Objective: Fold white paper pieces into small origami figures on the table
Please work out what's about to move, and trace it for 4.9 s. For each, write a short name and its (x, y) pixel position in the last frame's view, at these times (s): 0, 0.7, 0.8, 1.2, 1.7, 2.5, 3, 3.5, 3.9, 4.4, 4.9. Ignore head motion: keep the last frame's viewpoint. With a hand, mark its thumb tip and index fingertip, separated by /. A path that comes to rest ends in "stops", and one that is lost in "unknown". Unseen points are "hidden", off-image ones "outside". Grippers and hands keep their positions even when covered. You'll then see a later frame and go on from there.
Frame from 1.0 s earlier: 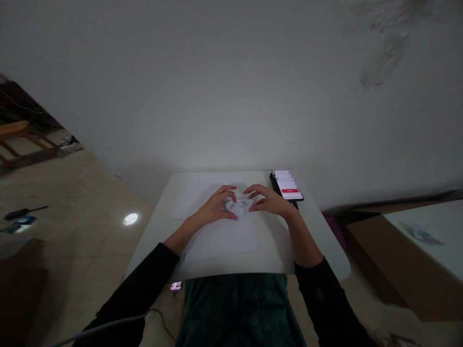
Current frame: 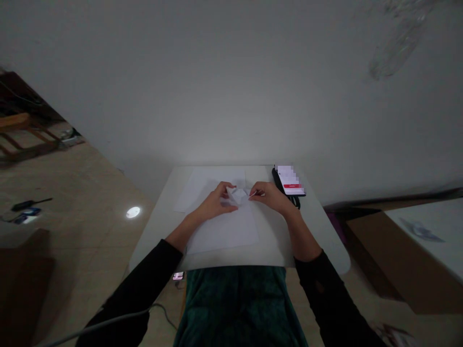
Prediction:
small white origami figure: (239, 196) (235, 187) (234, 186) (234, 185) (232, 190) (245, 167) stops
small white paper sheet: (199, 190) (199, 190) (199, 190) (199, 190) (199, 190) (191, 192) (191, 191) (194, 191) (197, 193) (197, 194) (213, 185)
left hand: (237, 208)/(235, 188) (235, 198)/(224, 173) (230, 192)/(224, 174) (233, 203)/(230, 176) (238, 204)/(230, 175) (207, 217)/(209, 193) (201, 217)/(205, 199) (202, 213)/(205, 201) (200, 212)/(206, 200) (189, 196)/(178, 186) (205, 189)/(205, 187)
right hand: (249, 199)/(250, 198) (244, 196)/(243, 196) (243, 195)/(242, 195) (245, 193)/(243, 196) (247, 191)/(244, 191) (259, 165)/(255, 166) (266, 165)/(258, 162) (224, 204)/(220, 201) (225, 203)/(218, 198) (221, 207)/(215, 199) (224, 186)/(223, 186)

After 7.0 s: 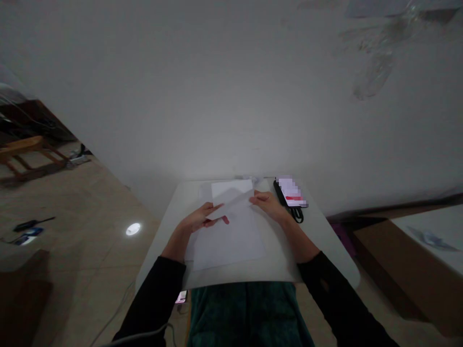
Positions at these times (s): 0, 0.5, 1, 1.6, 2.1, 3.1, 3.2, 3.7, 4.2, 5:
small white paper sheet: (232, 198) (234, 202) (239, 199) (243, 196) (231, 196) (236, 196) stops
left hand: (225, 210)/(225, 222) (223, 195)/(227, 200) (222, 194)/(231, 191) (235, 196)/(234, 192) (226, 191)/(227, 187) (231, 195)/(233, 191) (231, 195)/(233, 192) (228, 193)/(226, 186) (229, 196)/(231, 193) (230, 194)/(230, 188)
right hand: (251, 202)/(248, 204) (252, 213)/(249, 210) (254, 192)/(253, 193) (241, 195)/(243, 192) (232, 199)/(234, 190) (231, 199)/(232, 199) stops

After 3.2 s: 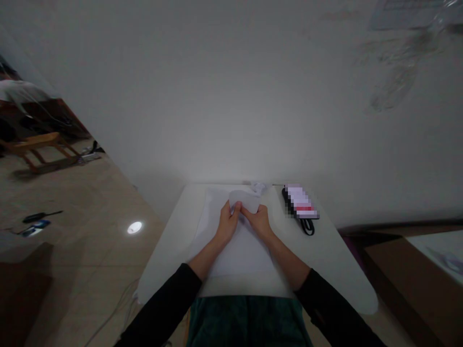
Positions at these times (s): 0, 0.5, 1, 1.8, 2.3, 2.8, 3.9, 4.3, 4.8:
right hand: (240, 206)/(240, 207) (238, 207)/(240, 203) (237, 208)/(238, 207) (239, 208)/(240, 205) (239, 208)/(241, 214) (239, 210)/(239, 212) (256, 197)/(259, 192) (263, 193)/(260, 192) (250, 201)/(251, 209)

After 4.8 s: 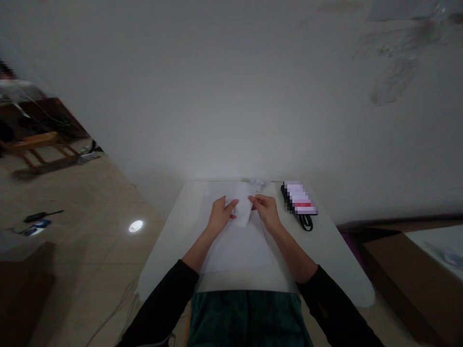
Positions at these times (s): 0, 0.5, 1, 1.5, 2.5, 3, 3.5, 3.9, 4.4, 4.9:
small white paper sheet: (240, 203) (237, 202) (233, 201) (231, 201) (226, 195) (228, 194) (228, 194) (231, 195) (229, 203) (237, 197)
left hand: (239, 200)/(237, 203) (234, 198)/(233, 201) (233, 198)/(232, 199) (232, 197)/(231, 199) (227, 192)/(226, 195) (233, 202)/(230, 201) (231, 200)/(227, 206) (231, 204)/(230, 206) (229, 200)/(224, 184) (235, 208)/(234, 195)
right hand: (249, 197)/(250, 205) (242, 203)/(245, 211) (238, 207)/(242, 213) (237, 208)/(241, 217) (235, 210)/(238, 218) (240, 208)/(243, 216) (243, 205)/(246, 215) (249, 205)/(243, 191) (244, 212)/(235, 206) (252, 196)/(246, 200)

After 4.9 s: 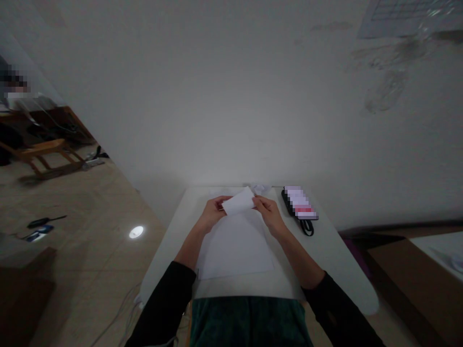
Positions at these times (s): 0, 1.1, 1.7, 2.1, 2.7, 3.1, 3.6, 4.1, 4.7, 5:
small white paper sheet: (239, 201) (247, 210) (244, 215) (245, 212) (247, 217) (248, 217) (248, 217) (249, 218) (249, 219) (243, 221)
left hand: (237, 212)/(236, 200) (244, 206)/(241, 202) stops

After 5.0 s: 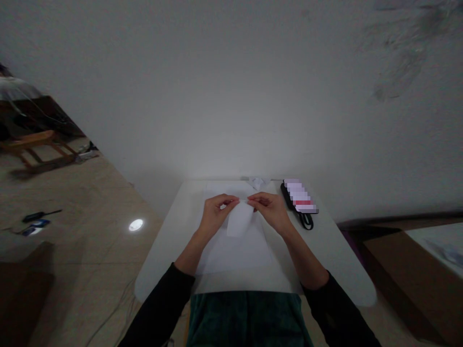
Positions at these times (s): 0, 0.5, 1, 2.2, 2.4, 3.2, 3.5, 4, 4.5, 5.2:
small white paper sheet: (240, 217) (237, 217) (240, 217) (235, 211) (233, 210) (233, 204) (238, 200) (241, 203) (242, 200) (236, 208)
left hand: (239, 202)/(240, 201) (234, 201)/(234, 199) (235, 200)/(231, 200) (229, 197)/(227, 197) (227, 195)/(225, 196) (223, 192)/(220, 192) (231, 198)/(230, 187) (238, 208)/(244, 204) (231, 202)/(236, 200) (226, 194)/(229, 197)
right hand: (248, 202)/(247, 199) (243, 210)/(243, 213) (245, 204)/(243, 208) (240, 205)/(241, 214) (238, 208)/(237, 216) (242, 204)/(241, 211) (242, 208)/(241, 213) (246, 205)/(240, 206) (252, 200)/(249, 201) (245, 203)/(244, 206)

